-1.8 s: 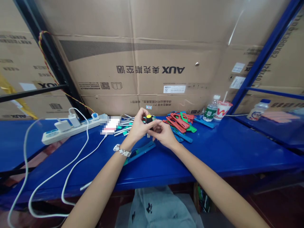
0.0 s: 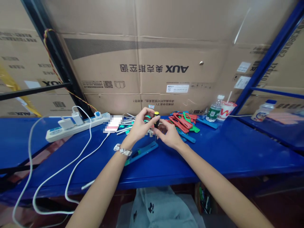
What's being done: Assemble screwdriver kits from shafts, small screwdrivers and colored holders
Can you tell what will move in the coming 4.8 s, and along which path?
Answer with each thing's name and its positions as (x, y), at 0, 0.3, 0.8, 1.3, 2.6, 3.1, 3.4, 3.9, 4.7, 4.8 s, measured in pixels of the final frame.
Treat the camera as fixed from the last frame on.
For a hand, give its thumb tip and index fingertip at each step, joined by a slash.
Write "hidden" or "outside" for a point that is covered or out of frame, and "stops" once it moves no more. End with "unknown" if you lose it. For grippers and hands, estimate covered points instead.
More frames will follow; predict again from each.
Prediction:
black and yellow screwdriver: (156, 123) (155, 123) (162, 120) (173, 135) hidden hidden hidden hidden hidden hidden
blue holder with metal shaft: (141, 153) (141, 153) (141, 153) (146, 149) (139, 152) (140, 141) (155, 132) (157, 138) stops
small green collar: (127, 162) (127, 162) (127, 162) hidden (128, 163) (132, 151) (159, 148) (164, 155) stops
left hand: (159, 117)/(155, 115) (158, 117)/(157, 114) (152, 121)/(151, 122) (157, 140)/(156, 143) (154, 137)/(153, 139) (151, 122)/(150, 125) (148, 112)/(147, 119) (151, 120)/(151, 125) (152, 121)/(150, 126) (152, 120)/(149, 126)
right hand: (152, 128)/(154, 128) (153, 128)/(153, 131) (158, 123)/(158, 126) (172, 137)/(177, 140) (160, 134)/(162, 138) (150, 127)/(150, 129) (154, 116)/(153, 120) (154, 121)/(153, 125) stops

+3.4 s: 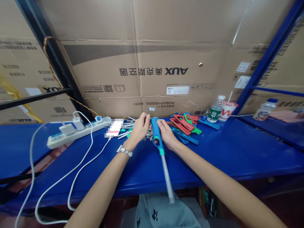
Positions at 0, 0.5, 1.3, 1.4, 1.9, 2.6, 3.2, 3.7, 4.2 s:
blue holder with metal shaft: (157, 136) (160, 142) (160, 142) (161, 142) (161, 141) (162, 138) (159, 124) (164, 149) (165, 154)
small green collar: (161, 152) (167, 159) (167, 160) (167, 160) (168, 159) (167, 153) (152, 120) (152, 130) hidden
left hand: (149, 115)/(148, 123) (153, 124)/(153, 128) (153, 124)/(151, 130) (153, 123)/(151, 130) (151, 122)/(150, 128) (144, 133)/(146, 132) (151, 122)/(153, 122) (149, 120)/(152, 124) (153, 122)/(153, 128)
right hand: (155, 120)/(155, 123) (155, 124)/(155, 128) (155, 126)/(155, 127) (155, 126)/(154, 127) (156, 124)/(156, 126) (160, 121)/(161, 124) (162, 121)/(164, 124) (152, 131)/(152, 137) (151, 131)/(151, 137)

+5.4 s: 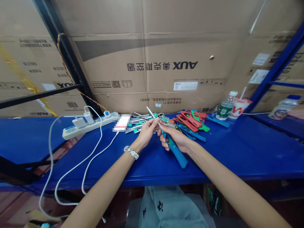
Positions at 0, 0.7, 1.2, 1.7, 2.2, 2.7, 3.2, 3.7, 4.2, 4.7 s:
blue holder with metal shaft: (174, 149) (176, 148) (174, 154) (178, 149) (176, 140) (169, 127) (164, 118) (160, 116) (157, 114) (157, 115)
small green collar: hidden (157, 120) (149, 115) (142, 106) hidden hidden hidden hidden hidden hidden
left hand: (161, 118)/(163, 124) (159, 118)/(159, 119) (147, 108)/(150, 111) (145, 101)/(147, 104) (154, 120)/(156, 115) (162, 119)/(161, 114) (157, 108)/(154, 108) (157, 113)/(155, 110) (154, 111)/(150, 111) (154, 111)/(150, 112)
right hand: (159, 125)/(159, 133) (161, 124)/(160, 132) (157, 127)/(159, 135) (165, 123)/(165, 130) (162, 120)/(161, 125) (158, 121)/(157, 118) (160, 118)/(160, 113) (161, 118)/(158, 115) (159, 115)/(156, 113) (159, 115)/(155, 114)

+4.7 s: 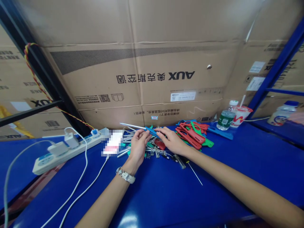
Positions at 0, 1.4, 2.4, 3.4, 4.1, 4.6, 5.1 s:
blue holder with metal shaft: (154, 133) (158, 136) (155, 134) (183, 122) hidden hidden hidden
orange holder with metal shaft: hidden hidden hidden hidden (171, 134) (168, 132) (166, 119)
left hand: (150, 130)/(145, 131) (150, 131)/(146, 132) (142, 129)/(139, 129) (179, 130)/(178, 130) (159, 149)/(160, 150) (160, 149)/(163, 150) (161, 148)/(163, 150)
right hand: (157, 133)/(152, 131) (153, 124)/(153, 131) (155, 127)/(150, 118) (189, 124)/(183, 116) (170, 133)/(168, 134) (169, 135)/(167, 131) (170, 119)/(170, 118)

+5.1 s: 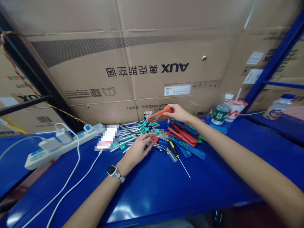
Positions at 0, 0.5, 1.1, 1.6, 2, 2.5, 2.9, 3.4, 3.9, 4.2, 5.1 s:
black and yellow screwdriver: (175, 153) (175, 153) (175, 153) (173, 149) (172, 147) (174, 147) (159, 134) (159, 139) (160, 140) (159, 138) (159, 141)
orange holder with metal shaft: (159, 114) (179, 116) (177, 138) (151, 164) (147, 164) (153, 162) (149, 165) stops
left hand: (154, 143)/(156, 145) (153, 142)/(155, 143) (161, 147)/(161, 136) (147, 159)/(152, 159) (147, 159)/(149, 158) (164, 162)/(162, 156) (160, 166)/(156, 162) stops
right hand: (163, 115)/(164, 114) (183, 110)/(185, 114) (186, 130)/(187, 131) (162, 154)/(167, 158) (168, 150)/(169, 151) (173, 149)/(178, 152) (154, 139)/(160, 136) (152, 147)/(157, 141) (154, 147)/(157, 143) (152, 145)/(155, 142) (152, 151)/(155, 146)

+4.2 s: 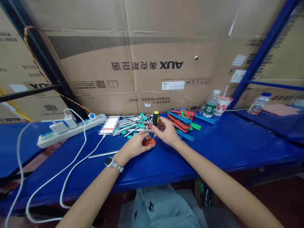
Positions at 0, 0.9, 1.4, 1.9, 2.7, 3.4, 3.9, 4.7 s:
orange holder with metal shaft: (146, 143) (147, 142) (142, 149) stops
left hand: (154, 145)/(150, 143) (155, 144)/(151, 143) (152, 133)/(150, 127) (156, 118)/(152, 115) (158, 116)/(156, 112) (153, 115)/(155, 113) (152, 115)/(154, 114) (158, 117)/(156, 112)
right hand: (149, 127)/(152, 125) (149, 129)/(152, 128) (149, 131)/(148, 132) (145, 129)/(152, 127) stops

